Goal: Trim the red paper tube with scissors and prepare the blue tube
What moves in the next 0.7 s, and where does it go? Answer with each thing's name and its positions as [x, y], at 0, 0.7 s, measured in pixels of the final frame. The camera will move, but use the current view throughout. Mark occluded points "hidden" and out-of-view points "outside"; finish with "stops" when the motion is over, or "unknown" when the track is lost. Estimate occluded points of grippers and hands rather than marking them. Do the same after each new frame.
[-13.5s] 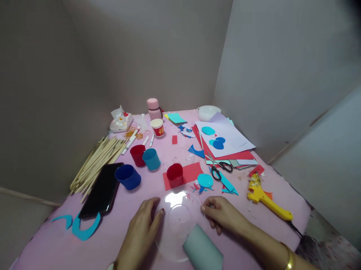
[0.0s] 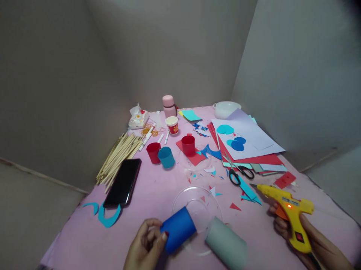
dark blue paper tube: [180, 222] [183, 195]

